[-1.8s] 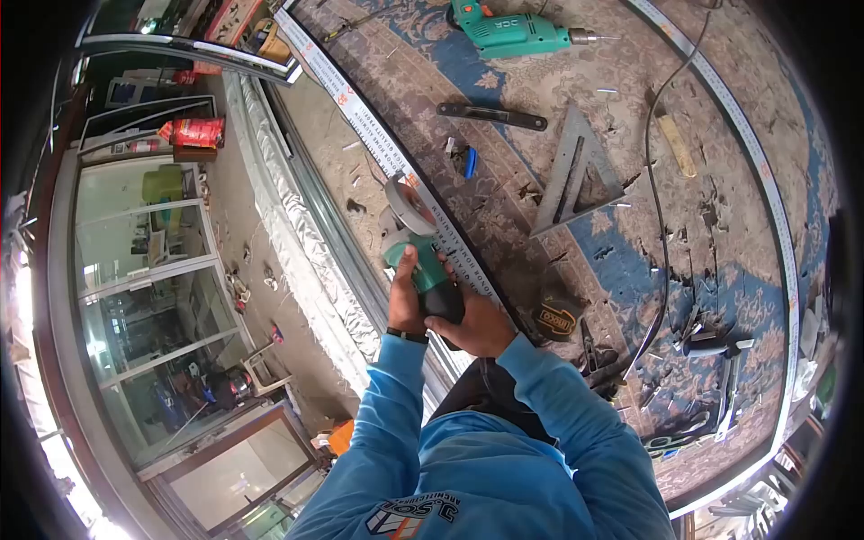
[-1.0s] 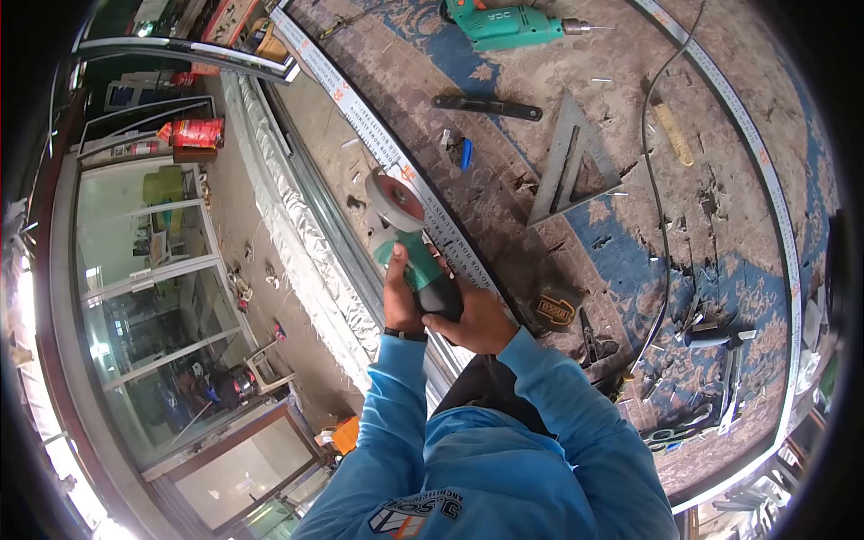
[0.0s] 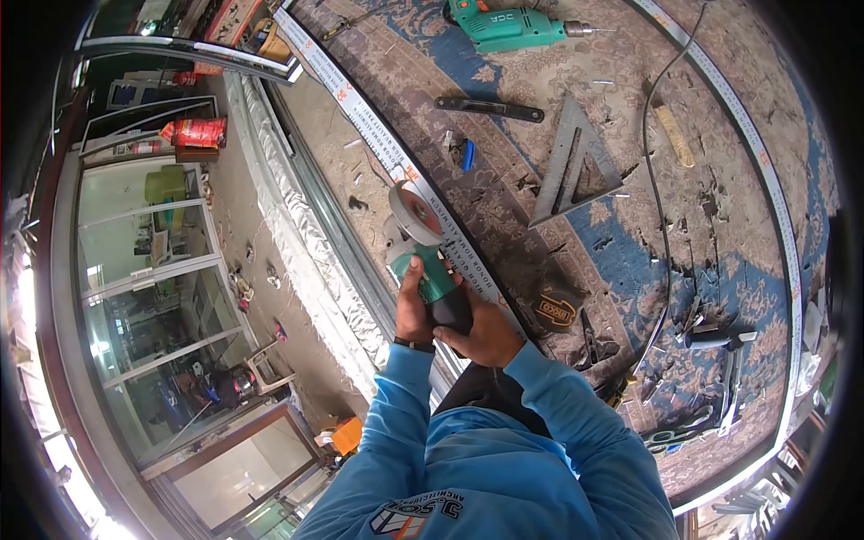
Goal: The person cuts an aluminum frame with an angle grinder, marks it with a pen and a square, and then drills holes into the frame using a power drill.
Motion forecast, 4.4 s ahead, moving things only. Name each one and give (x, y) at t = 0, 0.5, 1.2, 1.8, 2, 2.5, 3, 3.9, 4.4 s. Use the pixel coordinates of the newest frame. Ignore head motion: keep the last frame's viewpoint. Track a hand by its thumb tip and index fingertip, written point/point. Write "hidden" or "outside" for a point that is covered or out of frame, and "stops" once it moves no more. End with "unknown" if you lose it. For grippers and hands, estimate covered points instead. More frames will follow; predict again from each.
left hand: (410, 258)/(440, 258) (412, 255)/(441, 257) (414, 255)/(447, 262) (413, 258)/(446, 264) (413, 260)/(448, 266) (419, 262)/(453, 268) (420, 265)/(452, 270) (419, 269)/(452, 274) (421, 271)/(456, 277)

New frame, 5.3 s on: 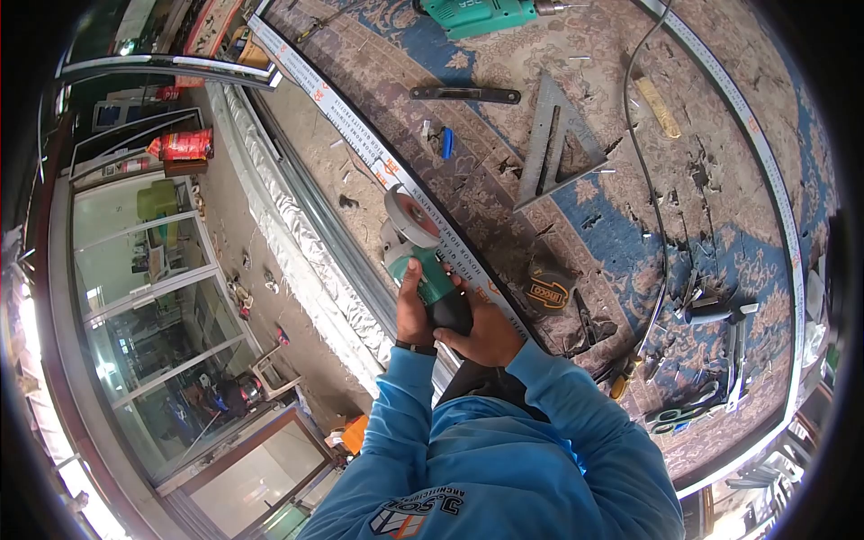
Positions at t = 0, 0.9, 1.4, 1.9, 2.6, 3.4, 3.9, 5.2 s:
green angle grinder: (427, 266) (428, 265) (422, 270) (383, 236) (378, 222) stops
left hand: (408, 259)/(445, 266) (408, 259)/(446, 267) (401, 266)/(435, 262) (363, 231)/(391, 228) (359, 216)/(390, 218) (360, 215)/(386, 214) stops
right hand: (438, 336)/(465, 281) (438, 335)/(464, 282) (437, 339)/(459, 289) (398, 302)/(418, 267) (393, 289)/(409, 256) (391, 286)/(408, 253) stops

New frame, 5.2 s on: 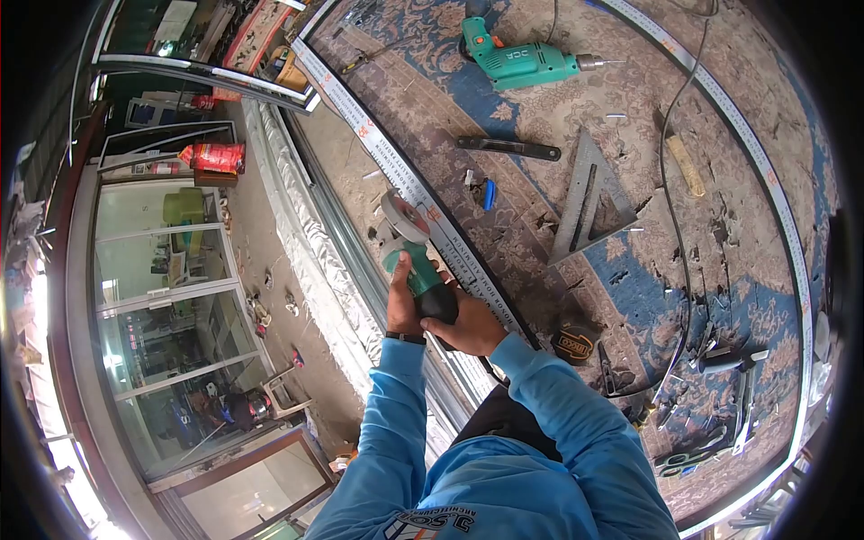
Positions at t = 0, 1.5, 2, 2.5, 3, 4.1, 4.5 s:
green angle grinder: (417, 262) (421, 268) (424, 271) (427, 277) (431, 281) (439, 293) (442, 299)
left hand: (400, 253)/(425, 255) (403, 261)/(429, 261) (408, 265)/(432, 266) (410, 269)/(434, 271) (413, 274)/(439, 277) (422, 286)/(448, 289) (427, 291)/(453, 295)
right hand: (425, 324)/(446, 293) (428, 331)/(445, 303) (430, 335)/(449, 307) (433, 340)/(453, 313) (436, 346)/(460, 314) (444, 358)/(466, 328) (447, 364)/(469, 333)

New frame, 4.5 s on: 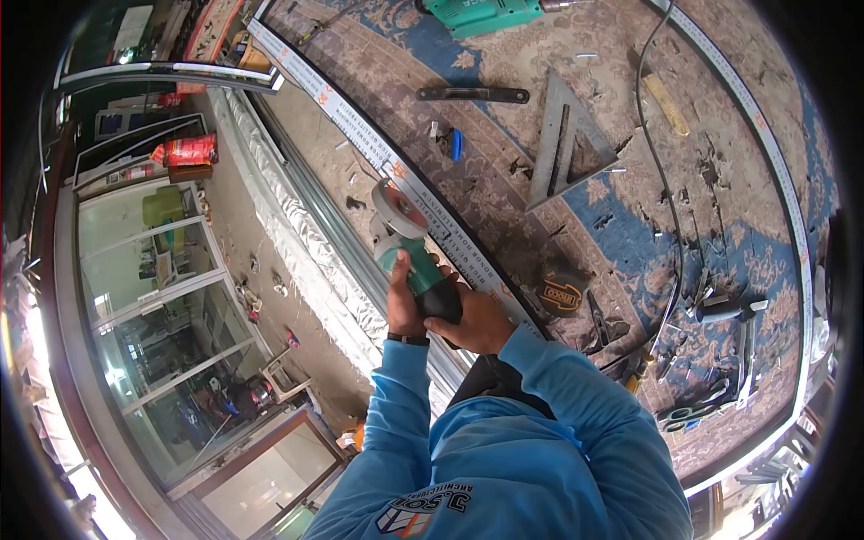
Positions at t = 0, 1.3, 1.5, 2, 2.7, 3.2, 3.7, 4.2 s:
green angle grinder: (416, 258) (426, 270) (427, 270) (430, 274) (431, 274) (430, 276) (542, 275) (725, 272)
left hand: (398, 251)/(427, 252) (408, 265)/(437, 262) (410, 265)/(438, 263) (412, 269)/(440, 266) (414, 269)/(443, 269) (411, 275)/(441, 272) (496, 357)/(503, 274) (387, 245)/(408, 202)
right hand: (428, 326)/(450, 291) (440, 339)/(461, 311) (441, 339)/(460, 310) (443, 342)/(466, 313) (444, 343)/(466, 310) (445, 348)/(464, 317) (504, 382)/(547, 334) (671, 292)/(692, 308)

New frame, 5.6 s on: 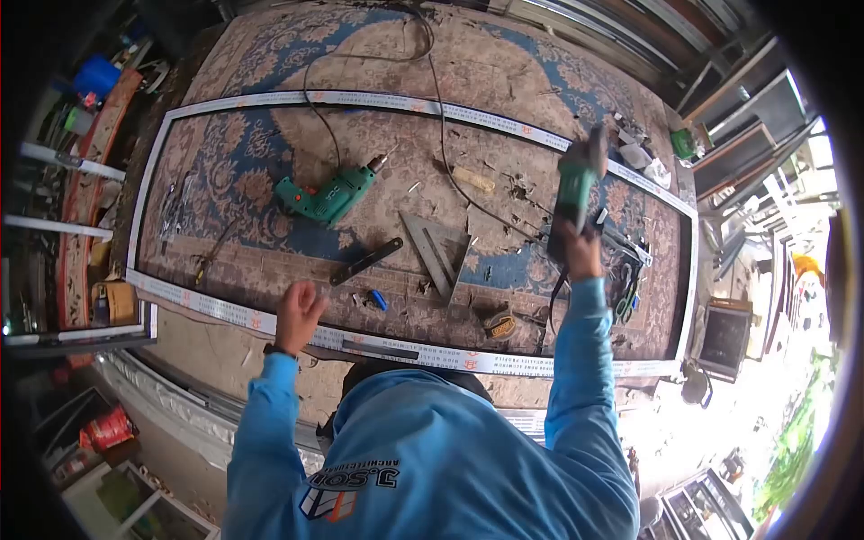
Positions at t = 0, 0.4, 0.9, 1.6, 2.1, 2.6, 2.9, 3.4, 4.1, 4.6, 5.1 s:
green angle grinder: (575, 189) (593, 109) (601, 30) (552, 83) (555, 86) (546, 84) (546, 84) (546, 84) (546, 84) (546, 84) hidden
green power drill: (331, 197) (340, 188) (336, 192) (260, 60) (380, 61) (375, 67) stops
blue pen: hidden (349, 109) (349, 109) (349, 109) (347, 121) (346, 133) (345, 140) (318, 207) stops
left hand: (323, 300)/(314, 288) (356, 203)/(335, 167) (356, 201)/(338, 169) (280, 65)/(291, 26) (392, 69)/(388, 43) (344, 112)/(339, 107) (330, 147)/(327, 142) (291, 318)/(286, 308) (325, 337)/(321, 328) (355, 280)/(352, 269) (315, 211)/(314, 192)

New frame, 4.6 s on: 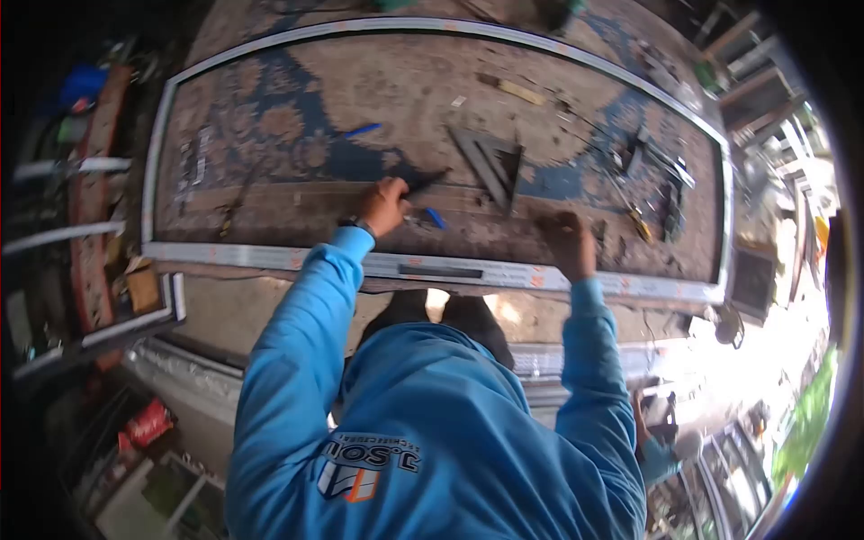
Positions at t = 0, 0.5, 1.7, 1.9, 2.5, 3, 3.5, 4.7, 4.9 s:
hand file with yellow-black handle: (238, 202) (238, 202) (246, 183) (268, 221) (386, 292) (389, 278) (412, 272) (398, 286) (420, 282)
left hand: (406, 199)/(401, 187) (353, 135)/(350, 114) (239, 204)/(240, 190) (240, 236)/(269, 218) (402, 287)/(396, 285) (404, 274)/(394, 278) (423, 265)/(411, 266) (415, 284)/(404, 283) (429, 278)/(420, 273)
right hand: (552, 225)/(555, 221) (589, 235)/(590, 232) (498, 277)/(499, 273) (483, 280)/(487, 277) (477, 283)/(481, 271) (481, 286)/(484, 273) (475, 290)/(481, 273) (470, 281)/(476, 272) (473, 278)/(480, 270)

